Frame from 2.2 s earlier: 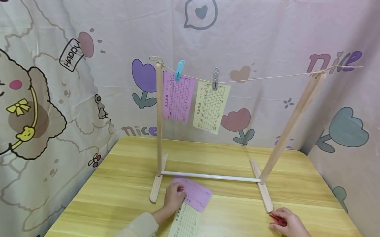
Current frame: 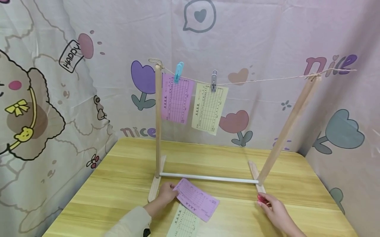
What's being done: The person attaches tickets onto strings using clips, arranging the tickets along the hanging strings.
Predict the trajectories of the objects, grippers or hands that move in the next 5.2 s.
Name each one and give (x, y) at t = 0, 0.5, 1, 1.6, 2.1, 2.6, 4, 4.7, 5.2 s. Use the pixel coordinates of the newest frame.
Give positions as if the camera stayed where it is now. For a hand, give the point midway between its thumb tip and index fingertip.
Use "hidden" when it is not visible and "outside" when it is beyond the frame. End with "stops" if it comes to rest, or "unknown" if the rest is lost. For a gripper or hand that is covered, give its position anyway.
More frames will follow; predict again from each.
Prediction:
purple paper ticket: (197, 199) (195, 199) (196, 196) (197, 188) (197, 176) (201, 158) (218, 136) (224, 131) (232, 124)
red clothespin: (261, 199) (259, 195) (258, 190) (257, 186) (256, 179) (261, 165) (261, 131) (268, 115) (265, 92)
left hand: (172, 194) (173, 193) (176, 186) (182, 175) (187, 168) (188, 150) (205, 124) (212, 117) (219, 108)
right hand: (256, 201) (254, 192) (254, 190) (253, 184) (251, 178) (259, 163) (262, 131) (269, 114) (267, 88)

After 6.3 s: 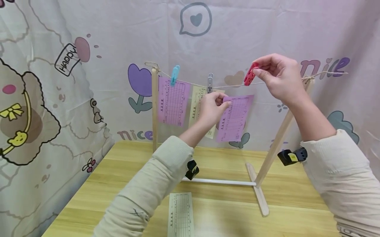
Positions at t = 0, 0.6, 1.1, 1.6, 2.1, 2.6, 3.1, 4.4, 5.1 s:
red clothespin: (251, 74) (246, 80) (246, 84) (243, 87) stops
left hand: (227, 101) (227, 100) (227, 99) (229, 97) (227, 98) (220, 109) (210, 138) (168, 178) (163, 193)
right hand: (251, 67) (246, 73) (245, 78) (243, 81) (240, 82) (240, 80) (252, 95) (257, 164) (265, 190)

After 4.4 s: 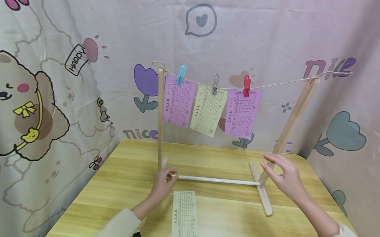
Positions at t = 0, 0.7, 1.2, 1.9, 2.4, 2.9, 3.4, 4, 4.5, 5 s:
pale yellow paper ticket: (184, 215) (184, 215) (184, 215) (184, 215) (185, 215) (183, 215) (184, 216) (186, 211) (189, 206) (191, 204)
yellow clothespin: hidden hidden hidden outside outside (290, 236) (285, 233) (275, 221) (271, 212) (269, 213)
left hand: (174, 176) (168, 191) (170, 197) (172, 199) (173, 200) (172, 198) (174, 199) (175, 195) (176, 190) (179, 189)
right hand: (262, 163) (270, 188) (275, 207) unknown

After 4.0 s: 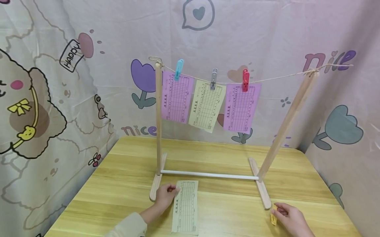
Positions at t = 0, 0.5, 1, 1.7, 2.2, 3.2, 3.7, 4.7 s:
pale yellow paper ticket: (185, 207) (188, 202) (190, 199) (196, 193) (204, 182) (222, 167) (236, 157) (256, 135)
yellow clothespin: (274, 215) (270, 206) (268, 207) (272, 200) (278, 189) (289, 157) (297, 136) (309, 82)
left hand: (174, 191) (176, 186) (178, 185) (184, 178) (191, 167) (209, 150) (222, 140) (243, 118)
right hand: (271, 209) (270, 202) (268, 203) (272, 198) (279, 186) (291, 157) (301, 135) (315, 77)

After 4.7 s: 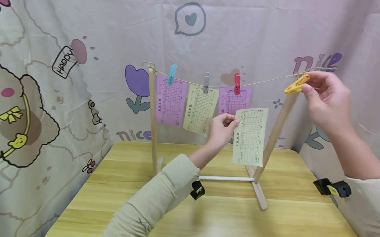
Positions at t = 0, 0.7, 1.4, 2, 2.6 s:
pale yellow paper ticket: (249, 136) (259, 127) (262, 124) (267, 121) hidden
yellow clothespin: (297, 84) (291, 63) (282, 70) (281, 75) hidden
left hand: (236, 120) (245, 111) (249, 108) (255, 104) unknown
right hand: (302, 80) (294, 56) (285, 63) (283, 67) unknown

